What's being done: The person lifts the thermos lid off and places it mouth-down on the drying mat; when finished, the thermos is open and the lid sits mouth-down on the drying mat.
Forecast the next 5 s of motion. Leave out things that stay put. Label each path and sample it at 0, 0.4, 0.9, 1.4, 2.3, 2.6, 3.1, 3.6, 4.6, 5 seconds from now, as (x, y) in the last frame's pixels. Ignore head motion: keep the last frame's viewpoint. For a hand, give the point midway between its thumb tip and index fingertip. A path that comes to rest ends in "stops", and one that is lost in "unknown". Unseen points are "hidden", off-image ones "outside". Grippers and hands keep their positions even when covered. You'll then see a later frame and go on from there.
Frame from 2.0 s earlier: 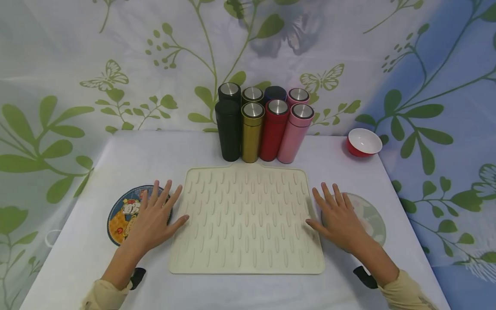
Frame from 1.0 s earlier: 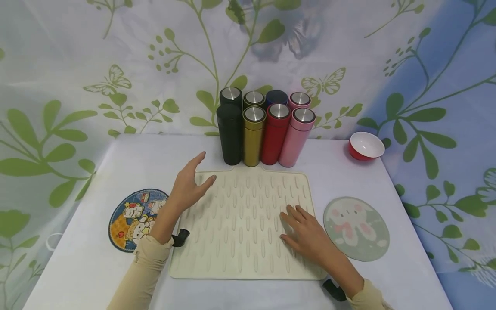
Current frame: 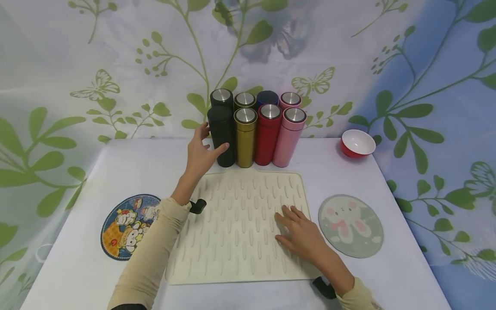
black thermos body with steel strainer: (223, 143) (224, 143) (221, 144) (194, 138) (204, 174) (213, 186) (224, 203) (231, 204) (228, 210) (226, 208)
all-black thermos lid: (219, 115) (220, 115) (215, 118) (166, 111) (205, 136) (230, 159) (265, 194) (276, 194) (269, 204) (270, 201)
left hand: (221, 133) (224, 128) (223, 132) (189, 122) (216, 157) (230, 177) (249, 200) (248, 202) (245, 211) (241, 208)
right hand: (280, 227) (280, 227) (280, 227) (280, 227) (279, 228) (276, 215) (266, 186) (266, 190) (258, 203) (258, 200)

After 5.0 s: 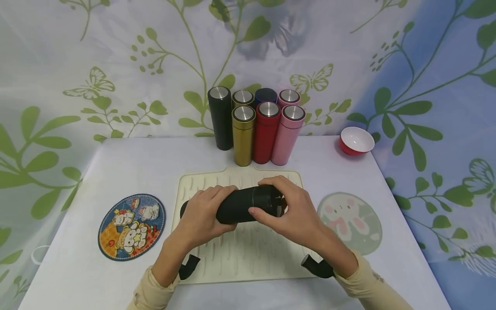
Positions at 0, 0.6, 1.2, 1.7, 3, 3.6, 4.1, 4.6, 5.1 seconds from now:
black thermos body with steel strainer: (225, 208) (224, 209) (224, 212) (219, 210) (172, 203) (160, 202) (155, 200) stops
all-black thermos lid: (269, 201) (267, 203) (267, 207) (274, 204) (223, 195) (202, 188) (194, 185) (195, 187) (194, 193)
left hand: (240, 207) (241, 207) (239, 210) (233, 210) (179, 199) (167, 197) (162, 196) stops
right hand: (257, 200) (262, 196) (262, 214) (269, 208) (220, 196) (202, 188) (196, 184) (197, 186) (195, 192)

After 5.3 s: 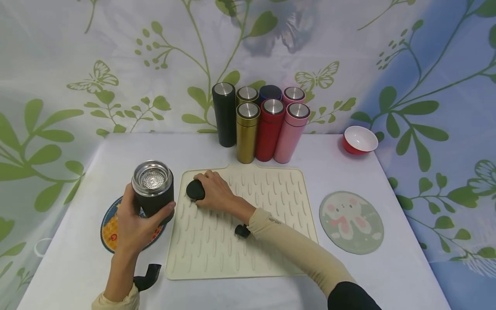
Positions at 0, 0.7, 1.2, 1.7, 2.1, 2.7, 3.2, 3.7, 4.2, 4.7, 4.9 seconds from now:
black thermos body with steel strainer: (156, 195) (147, 183) (133, 160) (107, 136) (93, 122) (92, 117) (104, 121) stops
left hand: (163, 193) (153, 180) (138, 156) (112, 133) (97, 119) (91, 112) (101, 117) (101, 120) (123, 143) (176, 127) (191, 124)
right hand: (197, 189) (228, 192) (266, 206) (282, 230) stops

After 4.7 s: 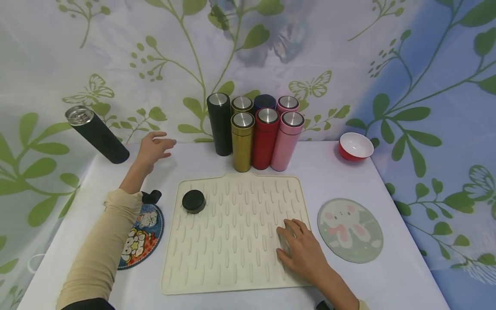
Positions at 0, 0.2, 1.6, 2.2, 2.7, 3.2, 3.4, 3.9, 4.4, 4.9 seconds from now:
tall black thermos body: (222, 131) (222, 131) (217, 134) (197, 130) (187, 141) (187, 155) (189, 157) (197, 166) (199, 186) (208, 204)
black thermos lid with silver top: (218, 102) (218, 102) (209, 109) (160, 108) (145, 114) (159, 117) (164, 120) (186, 135) (218, 170) (242, 199)
left hand: (172, 137) (187, 133) (220, 125) (190, 122) (179, 130) (185, 142) (190, 145) (204, 158) (215, 185) (227, 202)
right hand: (281, 240) (281, 240) (281, 240) (281, 240) (281, 240) (281, 241) (281, 241) (282, 241) (282, 241) (269, 219)

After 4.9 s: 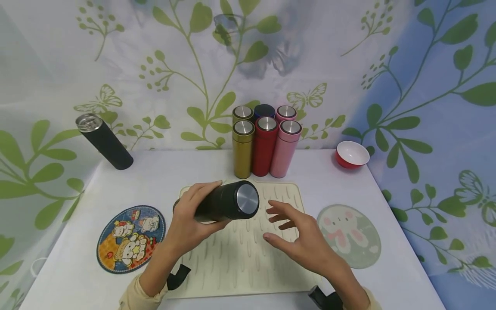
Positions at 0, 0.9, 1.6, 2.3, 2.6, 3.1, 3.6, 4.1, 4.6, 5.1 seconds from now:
tall black thermos body: (210, 204) (205, 232) (206, 238) (207, 243) (208, 237) (207, 240) (208, 241) (207, 240) (211, 244) (212, 241)
black thermos lid with silver top: (243, 200) (254, 231) (256, 238) (254, 242) (258, 238) (258, 240) (257, 242) (255, 246) (255, 251) (258, 236)
left hand: (228, 203) (234, 231) (234, 238) (234, 243) (235, 236) (235, 239) (235, 243) (234, 244) (239, 248) (239, 241)
right hand: (268, 219) (247, 230) (248, 239) (246, 244) (247, 234) (248, 236) (247, 241) (245, 247) (246, 256) (249, 236)

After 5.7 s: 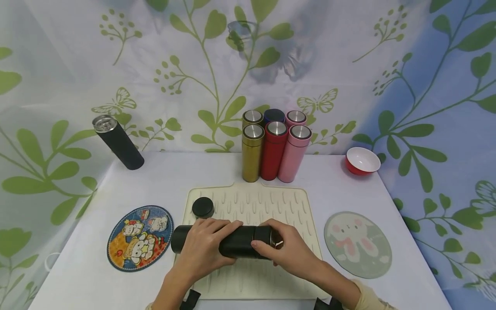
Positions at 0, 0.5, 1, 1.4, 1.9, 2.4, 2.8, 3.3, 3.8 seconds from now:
tall black thermos body: (216, 240) (212, 244) (211, 245) (211, 242) (209, 242) (210, 244) (210, 245) (201, 239) (174, 221)
black thermos lid with silver top: (265, 242) (259, 244) (256, 243) (257, 238) (251, 238) (250, 239) (250, 239) (261, 232) (246, 240)
left hand: (243, 242) (239, 245) (238, 245) (237, 241) (235, 241) (236, 243) (235, 245) (215, 239) (186, 219)
right hand: (257, 240) (249, 245) (249, 248) (251, 231) (247, 243) (249, 248) (248, 249) (257, 242) (245, 242)

